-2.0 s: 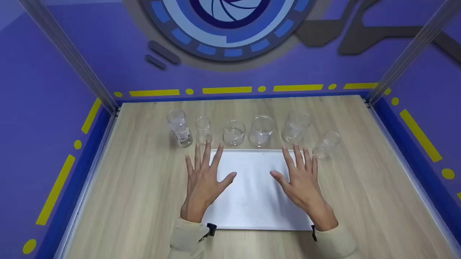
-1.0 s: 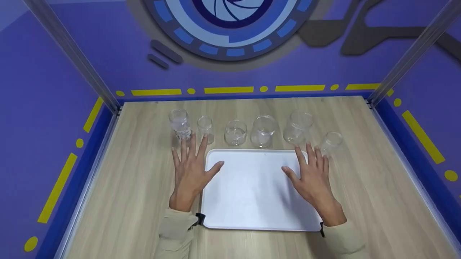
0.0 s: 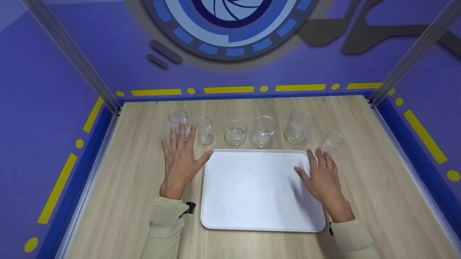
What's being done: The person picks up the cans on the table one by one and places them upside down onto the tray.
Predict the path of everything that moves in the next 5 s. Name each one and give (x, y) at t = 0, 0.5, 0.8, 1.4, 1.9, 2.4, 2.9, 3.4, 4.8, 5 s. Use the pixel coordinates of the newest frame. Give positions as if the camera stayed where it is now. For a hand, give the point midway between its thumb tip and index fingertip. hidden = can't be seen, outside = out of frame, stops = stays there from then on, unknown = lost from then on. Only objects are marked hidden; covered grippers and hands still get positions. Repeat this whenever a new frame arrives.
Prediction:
left hand: (206, 141) (201, 135) (199, 131) (192, 123) (185, 120) (181, 118) (183, 115) (183, 116) (184, 122) (183, 123)
right hand: (305, 162) (309, 167) (312, 170) (315, 177) stops

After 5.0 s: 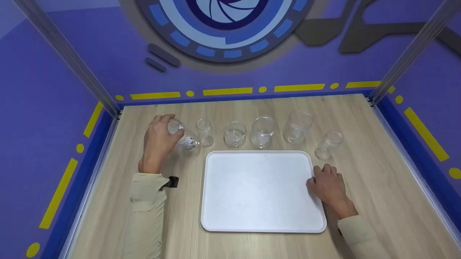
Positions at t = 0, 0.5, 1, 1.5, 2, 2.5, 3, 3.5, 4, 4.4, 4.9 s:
clear plastic can with printed label: (183, 136) (184, 138) (191, 142) (208, 146) (230, 151) (238, 151) (242, 154) (244, 156) (246, 157) (250, 159) (251, 160)
left hand: (181, 126) (180, 131) (185, 137) (195, 142) (207, 147) (210, 150) (215, 151) (218, 153) (220, 154) (223, 155) (225, 156)
right hand: (317, 180) (317, 178) (316, 178) (316, 177) (316, 178) (316, 177) (316, 177) (313, 173) (302, 167) (293, 162) (289, 157)

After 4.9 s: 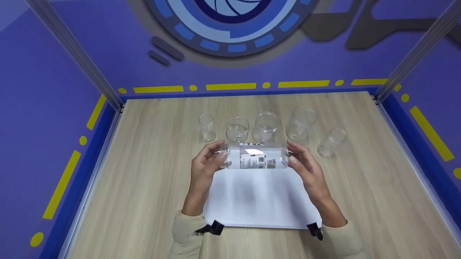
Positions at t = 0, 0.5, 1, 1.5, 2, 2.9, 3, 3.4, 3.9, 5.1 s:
clear plastic can with printed label: (254, 155) (256, 157) (256, 159) (258, 160) (264, 159) (276, 163) (279, 163) (288, 167) (294, 171) (305, 184)
left hand: (227, 151) (229, 152) (230, 152) (231, 152) (221, 150) (209, 159) (208, 160) (210, 163) stops
right hand: (292, 153) (287, 154) (286, 156) (287, 157) (292, 156) (294, 158) (294, 158) (296, 160) (298, 163) (305, 175)

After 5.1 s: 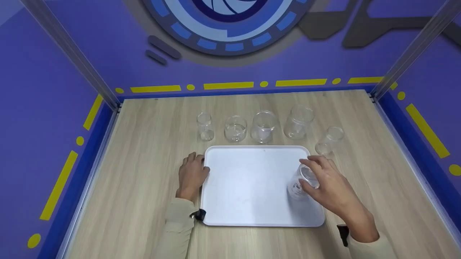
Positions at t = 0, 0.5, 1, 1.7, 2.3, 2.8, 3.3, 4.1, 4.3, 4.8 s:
right hand: (303, 173) (304, 178) (304, 180) (304, 179) (304, 176) (310, 163) (316, 154) (325, 140) (327, 136) (331, 131)

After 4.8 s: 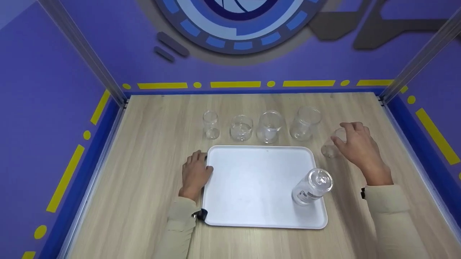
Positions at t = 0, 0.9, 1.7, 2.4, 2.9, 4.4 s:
slim clear plastic can: (336, 143) (335, 143) (336, 144) (334, 145) (332, 144) (321, 144)

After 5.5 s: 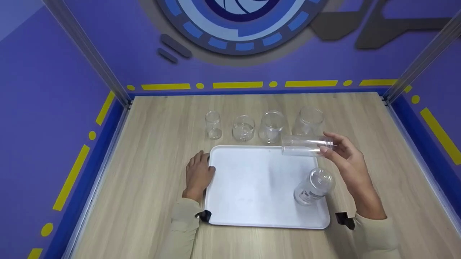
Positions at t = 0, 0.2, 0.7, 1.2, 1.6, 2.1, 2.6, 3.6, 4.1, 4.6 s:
slim clear plastic can: (308, 145) (306, 145) (301, 146) (297, 148) (295, 148) (293, 150) (287, 153) (282, 155) (272, 153) (261, 151)
left hand: (214, 162) (214, 162) (213, 161) (226, 151) (246, 149) (258, 152) (266, 151) (267, 153) (258, 151) (251, 150)
right hand: (325, 145) (323, 145) (320, 145) (317, 146) (315, 147) (312, 147) (305, 150) (301, 153) (309, 150) (320, 145)

